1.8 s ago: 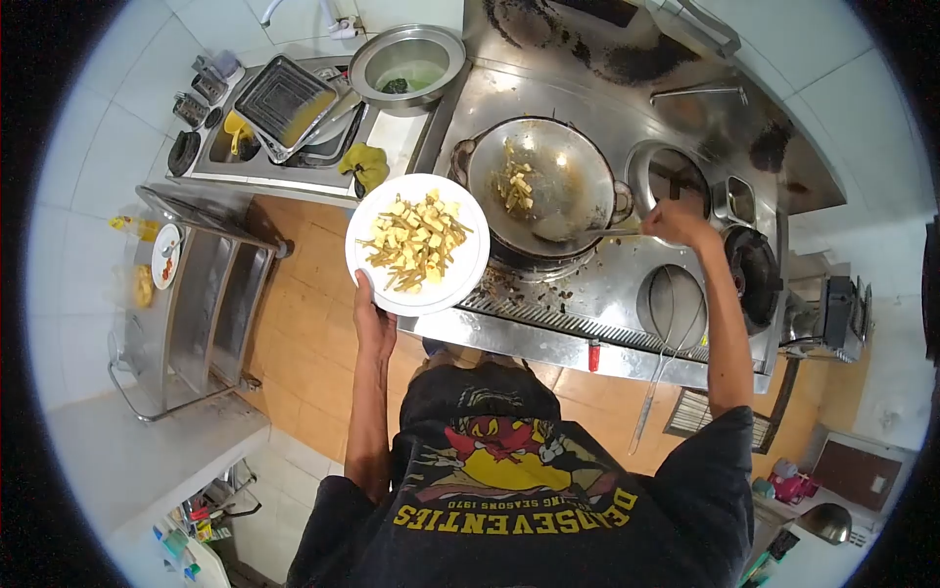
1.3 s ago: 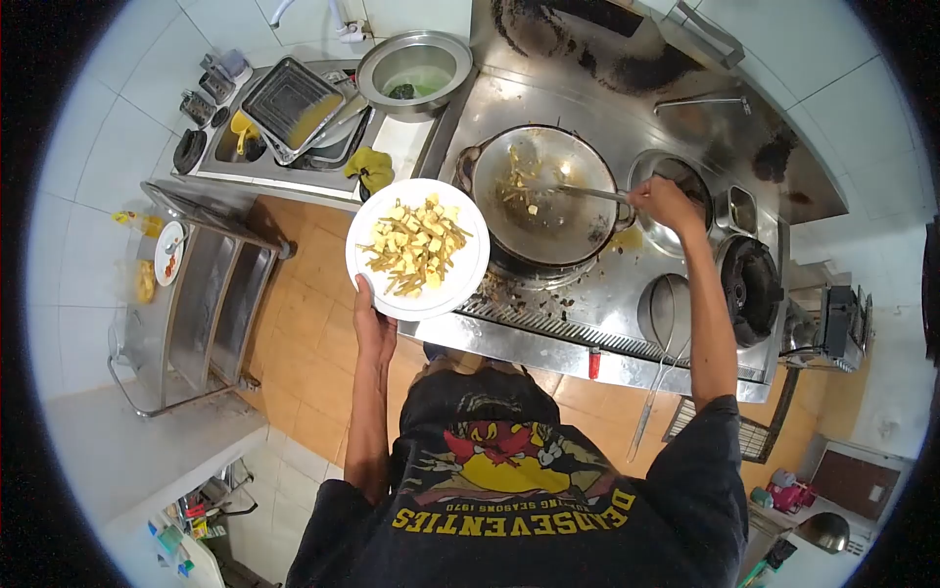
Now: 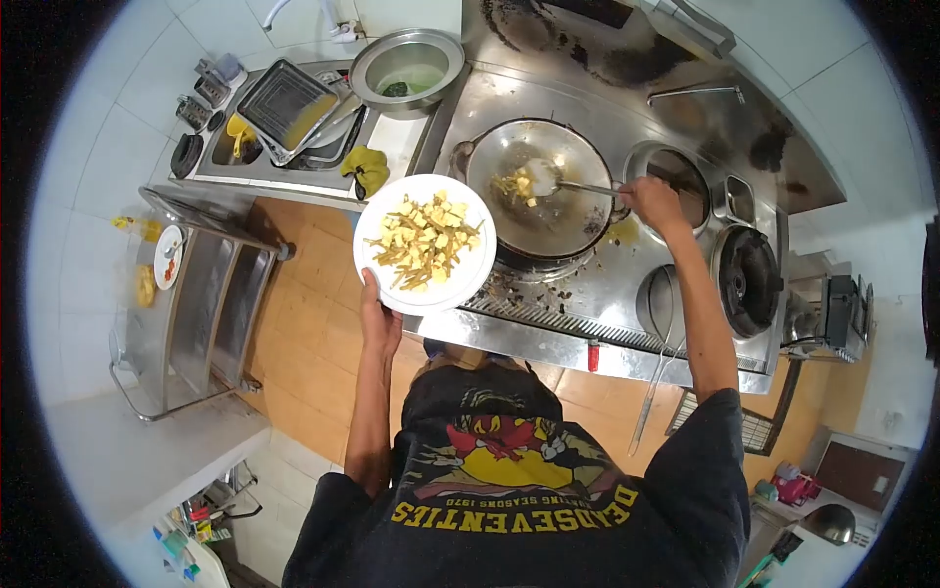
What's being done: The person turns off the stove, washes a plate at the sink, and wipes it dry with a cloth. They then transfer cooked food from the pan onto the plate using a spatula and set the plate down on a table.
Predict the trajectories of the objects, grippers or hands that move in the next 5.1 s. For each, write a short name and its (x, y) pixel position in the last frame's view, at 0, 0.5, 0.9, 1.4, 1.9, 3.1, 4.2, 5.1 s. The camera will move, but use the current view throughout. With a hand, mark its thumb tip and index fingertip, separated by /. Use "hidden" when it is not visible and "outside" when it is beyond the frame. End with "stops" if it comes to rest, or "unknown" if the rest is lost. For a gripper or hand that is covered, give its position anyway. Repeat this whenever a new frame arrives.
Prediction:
white round plate: (425, 244) (413, 244) (412, 245) (454, 219) (467, 209) (415, 240) stops
long metal spatula: (573, 185) (550, 206) (551, 196) (583, 200) (558, 220) (544, 179) (586, 205) (575, 194)
stir-fried tofu and green beans: (425, 240) (411, 240) (410, 241) (454, 214) (466, 206) (414, 236) stops
left hand: (366, 270)/(390, 260) (356, 272)/(377, 265) (353, 270)/(378, 262) (396, 236)/(417, 229) (407, 226)/(429, 220) (358, 269)/(380, 259) (357, 273)/(382, 264) (355, 277)/(379, 267)
right hand: (622, 198)/(627, 194) (592, 237)/(591, 231) (589, 239)/(591, 232) (654, 273)/(654, 257) (642, 302)/(639, 277) (584, 212)/(584, 214) (634, 230)/(638, 226) (623, 206)/(624, 206)

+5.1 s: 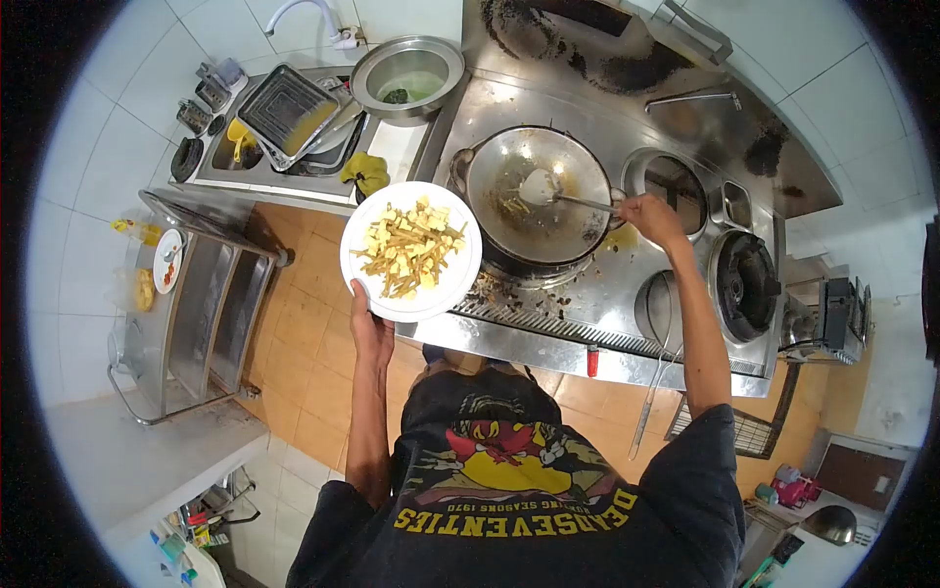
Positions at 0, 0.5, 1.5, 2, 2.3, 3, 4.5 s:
white round plate: (411, 251) (411, 250) (404, 249) (403, 250) (427, 233) (457, 211) (428, 234)
long metal spatula: (573, 200) (598, 201) (552, 203) (561, 194) (591, 190) (558, 216) (606, 229)
stir-fried tofu and green beans: (410, 247) (410, 245) (403, 244) (401, 246) (425, 228) (457, 206) (427, 230)
left hand: (354, 282)/(377, 272) (353, 280)/(377, 272) (347, 278)/(369, 268) (349, 279)/(369, 270) (371, 254)/(393, 247) (399, 228)/(419, 221) (370, 261)/(391, 251)
right hand: (620, 211)/(621, 211) (646, 214)/(649, 212) (583, 237)/(584, 236) (593, 245)/(593, 241) (639, 267)/(641, 255) (636, 311)/(636, 285) (641, 254)/(644, 252)

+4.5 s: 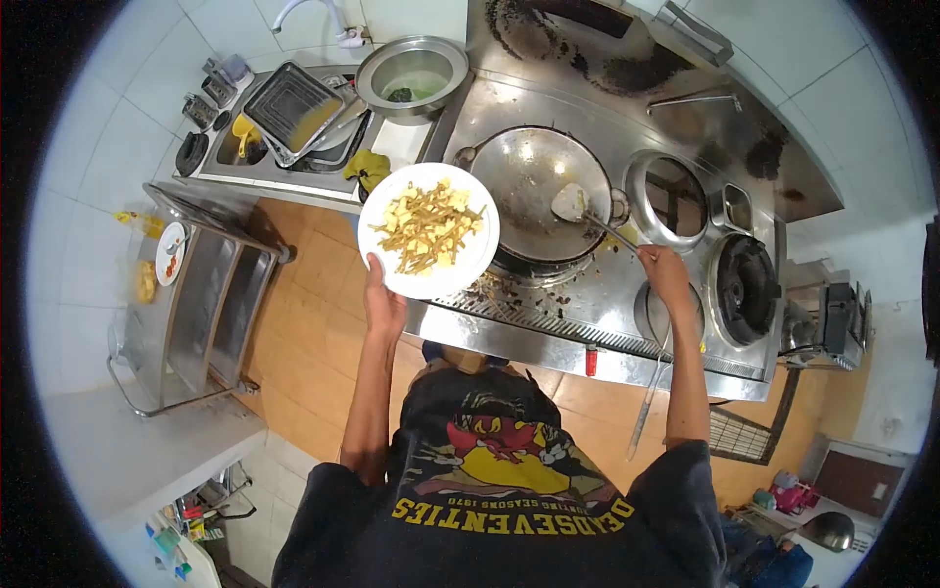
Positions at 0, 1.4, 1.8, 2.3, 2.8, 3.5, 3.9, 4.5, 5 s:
white round plate: (429, 229) (414, 236) (419, 230) (442, 204) (449, 209) (441, 216) (417, 235) (418, 235) (445, 203)
long metal spatula: (605, 228) (546, 200) (573, 180) (551, 215) (553, 225) (602, 218) (573, 213) (548, 210) (610, 213)
stir-fried tofu and green beans: (427, 225) (412, 231) (419, 226) (441, 199) (449, 205) (440, 212) (417, 231) (417, 231) (444, 199)
left hand: (371, 255)/(392, 245) (355, 264)/(379, 256) (363, 256)/(385, 247) (384, 224)/(406, 218) (391, 229)/(412, 223) (385, 238)/(405, 230) (362, 265)/(382, 254) (362, 262)/(384, 253) (387, 225)/(408, 217)
right hand: (640, 253)/(643, 251) (582, 234)/(582, 231) (613, 251)/(618, 238) (625, 304)/(625, 278) (622, 317)/(624, 292) (650, 279)/(651, 270) (609, 240)/(608, 235) (581, 249)/(580, 248) (633, 304)/(640, 273)

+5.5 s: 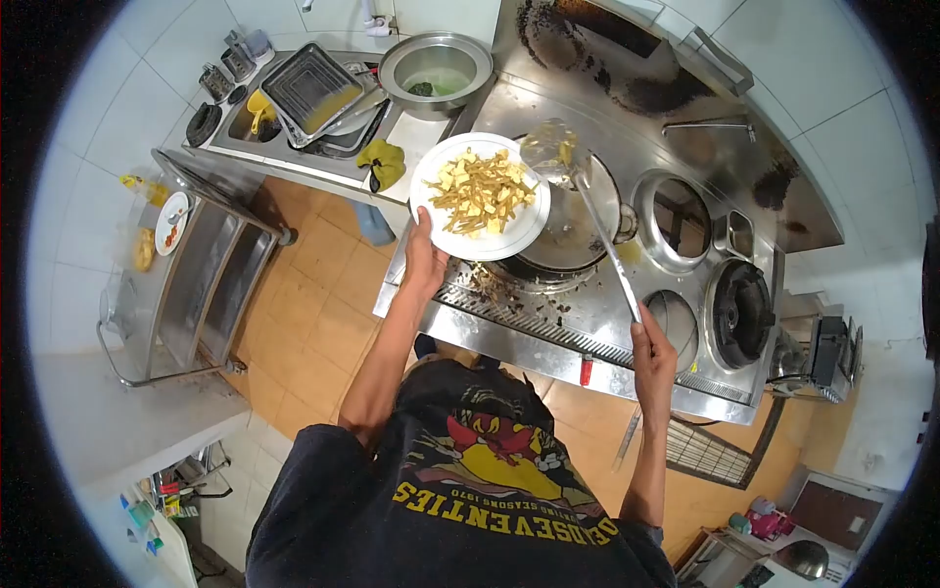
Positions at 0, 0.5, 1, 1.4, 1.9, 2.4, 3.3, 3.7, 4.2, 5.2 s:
white round plate: (479, 197) (448, 213) (416, 234) (403, 262) (409, 341) (374, 380) (347, 424) (381, 436) (406, 463) (236, 537)
long metal spatula: (599, 225) (585, 224) (564, 235) (557, 241) (561, 264) stops
stir-fried tofu and green beans: (479, 193) (448, 209) (416, 229) (402, 258) (408, 337) (373, 376) (346, 422) (379, 433) (405, 460) (235, 536)
left hand: (422, 208)/(438, 204) (389, 232)/(410, 225) (352, 256)/(379, 248) (336, 288)/(366, 278) (348, 381)/(375, 358) (322, 418)/(346, 392) (279, 434)/(308, 411) (300, 442)/(331, 418) (333, 478)/(354, 449) (233, 559)/(237, 538)
right hand: (638, 324)/(641, 305) (600, 287)/(607, 267) (563, 298)/(577, 271) (552, 284)/(564, 263) (485, 358)/(476, 330) (440, 406)/(446, 358) (409, 463)/(424, 420) (444, 473)/(457, 434) (474, 490)/(480, 450) (249, 543)/(241, 517)

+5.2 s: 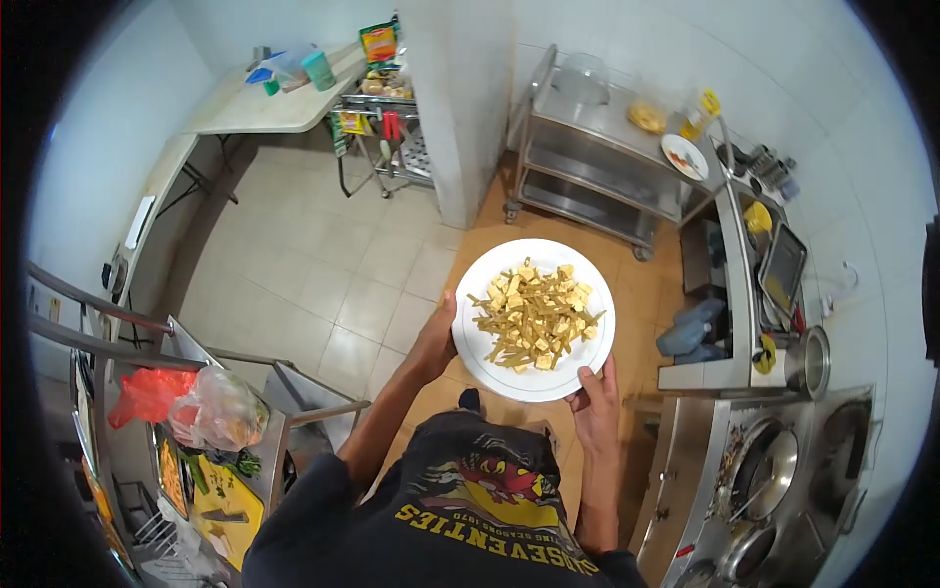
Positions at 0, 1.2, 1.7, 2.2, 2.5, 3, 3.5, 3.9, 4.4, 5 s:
white round plate: (533, 319) (290, 165) (258, 136) (239, 123) (232, 119) (226, 118) (224, 118) (219, 118) (207, 121) (178, 151)
stir-fried tofu and green beans: (535, 316) (289, 163) (257, 135) (238, 122) (231, 118) (226, 116) (224, 117) (218, 117) (207, 120) (178, 150)
left hand: (448, 292)/(481, 297) (252, 191)/(269, 190) (232, 161)/(243, 161) (219, 143)/(227, 144) (212, 134)/(220, 135) (211, 132)/(217, 132) (211, 133)/(215, 134) (207, 129)/(210, 130) (196, 134)/(199, 135) (170, 166)/(173, 169)
right hand: (585, 367)/(595, 341) (323, 164)/(333, 155) (282, 126)/(289, 122) (258, 110)/(261, 109) (250, 111)/(255, 110) (240, 109)/(245, 108) (235, 110)/(240, 109) (230, 113)/(234, 112) (218, 114)/(220, 114) (186, 140)/(189, 140)

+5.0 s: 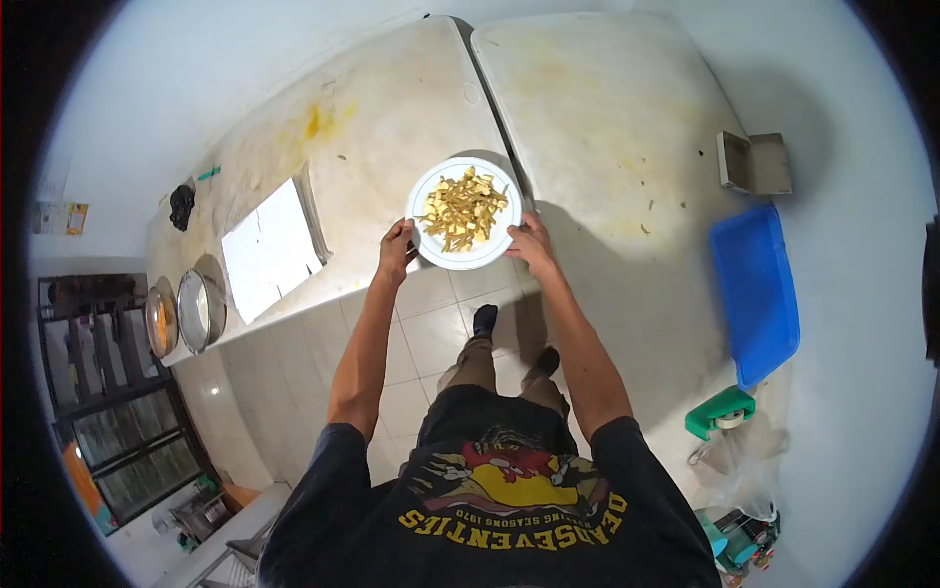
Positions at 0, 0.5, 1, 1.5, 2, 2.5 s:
white round plate: (464, 213) (436, 191) stops
stir-fried tofu and green beans: (463, 210) (435, 190) stops
left hand: (411, 220)/(414, 220) (389, 203)/(395, 201) (381, 210)/(380, 198) (599, 451)/(618, 435) outside outside
right hand: (507, 226)/(509, 215) (483, 207)/(488, 196) (529, 257)/(534, 240) (634, 578)/(650, 556) outside outside

